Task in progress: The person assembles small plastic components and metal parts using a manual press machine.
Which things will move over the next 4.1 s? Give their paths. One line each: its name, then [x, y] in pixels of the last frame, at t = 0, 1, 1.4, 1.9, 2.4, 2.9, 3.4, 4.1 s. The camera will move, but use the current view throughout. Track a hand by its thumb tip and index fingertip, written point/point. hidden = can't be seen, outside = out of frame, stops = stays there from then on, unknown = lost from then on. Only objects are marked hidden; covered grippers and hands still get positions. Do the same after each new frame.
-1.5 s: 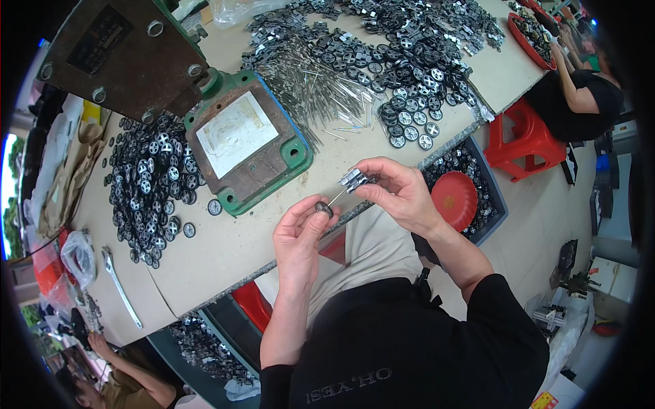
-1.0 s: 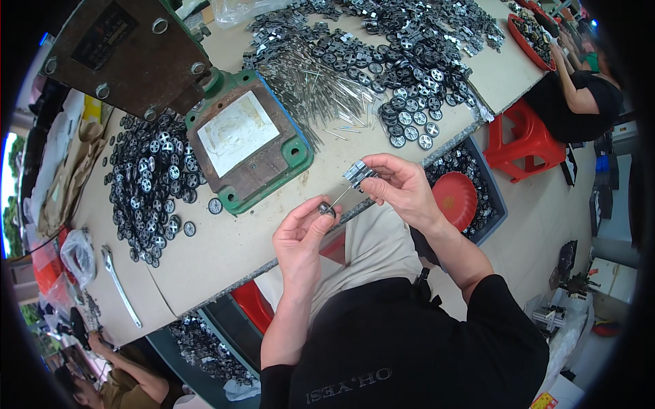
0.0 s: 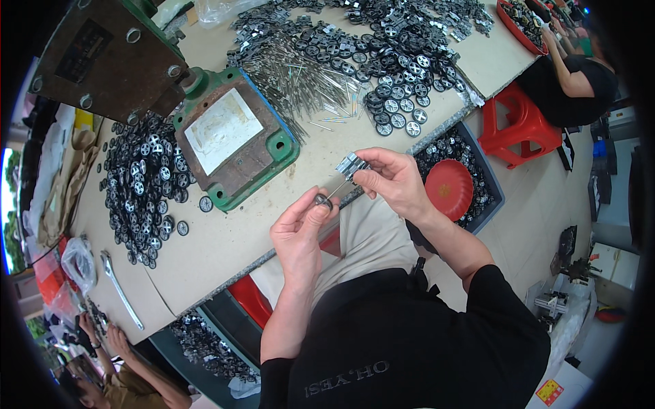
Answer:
grey toy car gearbox chassis: [352, 166] [352, 184] [343, 199] [337, 202] [341, 205] [339, 205] [344, 209] [244, 127]
black toy wheel with metal axle: [323, 200] [329, 207] [332, 207] [330, 214] [333, 218] [331, 217] [333, 221] hidden
black toy wheel with silver hub: [413, 129] [413, 129] [413, 129] [411, 127] [359, 186] [355, 186] [359, 198] hidden
left hand: [322, 207]/[316, 187] [325, 214]/[321, 195] [330, 215]/[322, 194] [319, 213]/[328, 196] [326, 219]/[331, 200] [330, 220]/[328, 201] [330, 223]/[333, 204] [251, 151]/[240, 141]
right hand: [357, 179]/[351, 159] [359, 194]/[354, 172] [347, 205]/[343, 187] [409, 128]/[413, 117] [364, 194]/[353, 180] [362, 194]/[351, 181] [367, 207]/[352, 187] [313, 162]/[303, 139]

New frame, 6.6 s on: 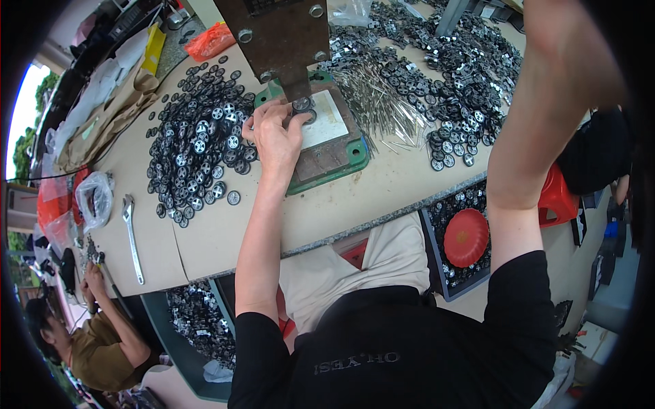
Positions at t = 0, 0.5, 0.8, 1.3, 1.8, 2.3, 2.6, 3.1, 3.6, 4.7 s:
grey toy car gearbox chassis: [301, 109] [326, 101] [317, 120] [341, 146] [340, 150] [346, 156] [353, 177] [365, 179] [361, 181] [369, 187]
black toy wheel with metal axle: [302, 104] [320, 94] [304, 117] [323, 144] [320, 153] [327, 164] [340, 195] hidden hidden [353, 189]
black toy wheel with silver hub: [309, 117] [330, 110] [327, 137] [355, 164] [357, 162] [365, 161] [361, 165] hidden hidden [386, 191]
left hand: [323, 112]/[313, 105] [317, 111]/[313, 103] [310, 130]/[314, 119] [329, 158]/[339, 147] [330, 164]/[336, 149] [333, 172]/[340, 152] [342, 182]/[334, 136] [344, 168]/[348, 145] [343, 167]/[354, 147] [359, 204]/[353, 171]

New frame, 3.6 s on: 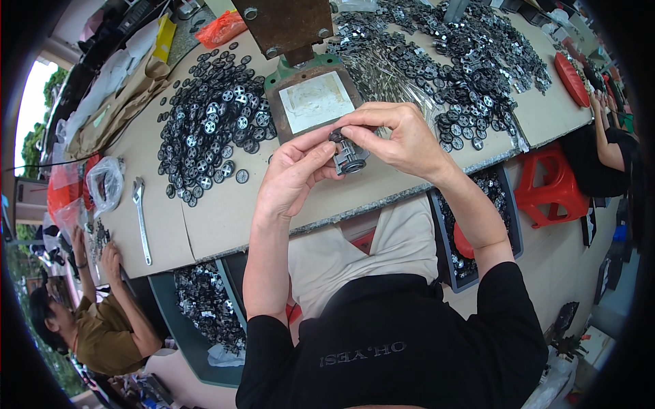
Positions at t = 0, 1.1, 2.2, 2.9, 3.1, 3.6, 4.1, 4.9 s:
grey toy car gearbox chassis: [348, 156] [358, 163] [349, 173] [259, 208] [173, 289] hidden hidden hidden
black toy wheel with metal axle: hidden [343, 167] [332, 176] [246, 215] hidden hidden hidden hidden
black toy wheel with silver hub: hidden [375, 166] [366, 174] [273, 204] hidden hidden hidden hidden
black toy wheel with silver hub: [276, 160] [276, 160] [276, 160] [276, 160] [276, 160] [271, 161] [320, 191] [356, 197]
thin metal axle pin: hidden hidden hidden hidden hidden hidden [393, 128] [361, 187]
left hand: [330, 144]/[339, 127] [350, 180]/[341, 150] [350, 179]/[332, 148] [257, 219]/[240, 199] [181, 292]/[157, 284] [270, 165]/[266, 150] [315, 192]/[317, 175] [352, 199]/[356, 179]
right hand: [351, 132]/[342, 123] [380, 182]/[370, 150] [368, 190]/[356, 156] [376, 180]/[368, 148] [390, 162]/[382, 136] [418, 135]/[416, 127] [403, 127]/[401, 123] [369, 187]/[365, 182]

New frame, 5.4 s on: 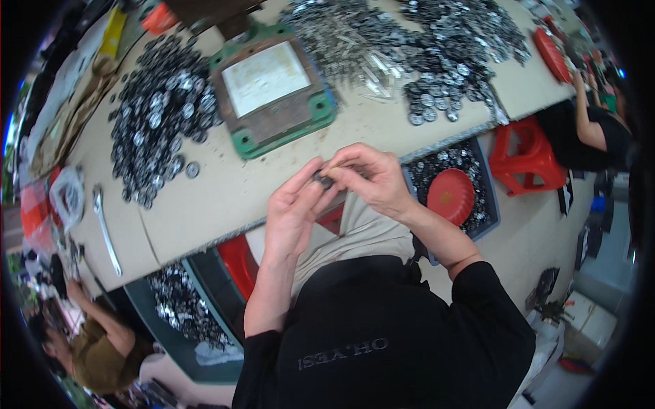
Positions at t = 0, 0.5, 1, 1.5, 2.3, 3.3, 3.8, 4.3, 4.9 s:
black toy wheel with silver hub: [322, 180] [321, 181] [322, 180] [322, 179] [311, 181] [306, 181] [314, 184] [311, 179] [326, 182]
thin metal axle pin: [327, 172] [326, 172] [326, 172] [327, 172] [327, 166] [328, 174] [333, 177] [331, 177] [352, 171]
grey toy car gearbox chassis: hidden hidden hidden hidden [345, 139] [354, 164] [352, 166] [351, 166] [337, 174]
right hand: [335, 174]/[329, 163] [445, 107]/[459, 99] [417, 47]/[415, 40] [411, 59]/[409, 50] [359, 140]/[350, 130] [364, 169]/[345, 151] [358, 175]/[342, 156] [359, 175]/[343, 154] [346, 179]/[345, 161]

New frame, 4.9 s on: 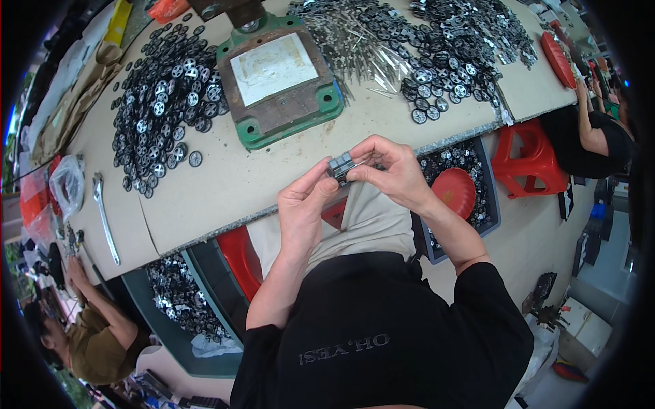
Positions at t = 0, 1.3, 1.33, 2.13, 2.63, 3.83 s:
black toy wheel with silver hub: [332, 174] hidden hidden [307, 179] [311, 177] [313, 180]
thin metal axle pin: [357, 165] hidden hidden [330, 164] [331, 159] [337, 167]
grey toy car gearbox chassis: [342, 167] hidden hidden [319, 170] [321, 165] [326, 173]
black toy wheel with silver hub: hidden [371, 89] [362, 96] [353, 149] [339, 149] [347, 162]
right hand: [351, 172]/[351, 154] [402, 74]/[399, 72] [398, 80]/[395, 78] [355, 150]/[353, 138] [349, 151]/[342, 139] [348, 170]/[338, 159]

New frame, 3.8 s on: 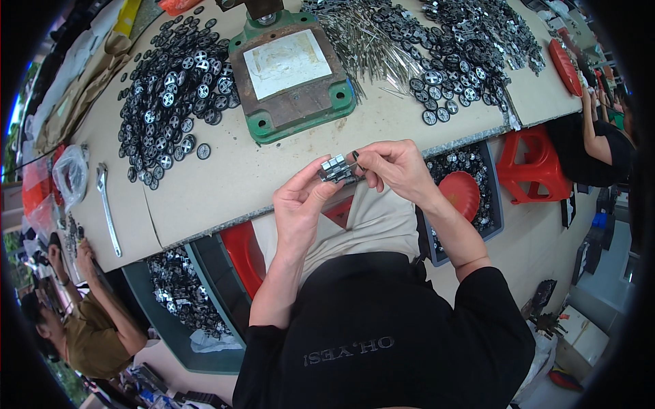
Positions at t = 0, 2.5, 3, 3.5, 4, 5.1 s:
black toy wheel with silver hub: [323, 177] [278, 40] [278, 44] hidden hidden hidden
grey toy car gearbox chassis: [337, 170] [280, 49] [279, 52] [143, 257] hidden hidden
black toy wheel with silver hub: [357, 160] [287, 57] [287, 58] hidden hidden hidden
black toy wheel with silver hub: [204, 151] [204, 151] [204, 151] [204, 151] [204, 151] [316, 159]
left hand: [330, 182]/[327, 157] [284, 52]/[270, 37] [280, 57]/[268, 39] [153, 259]/[134, 247] [197, 165]/[189, 156] [311, 157]/[317, 138]

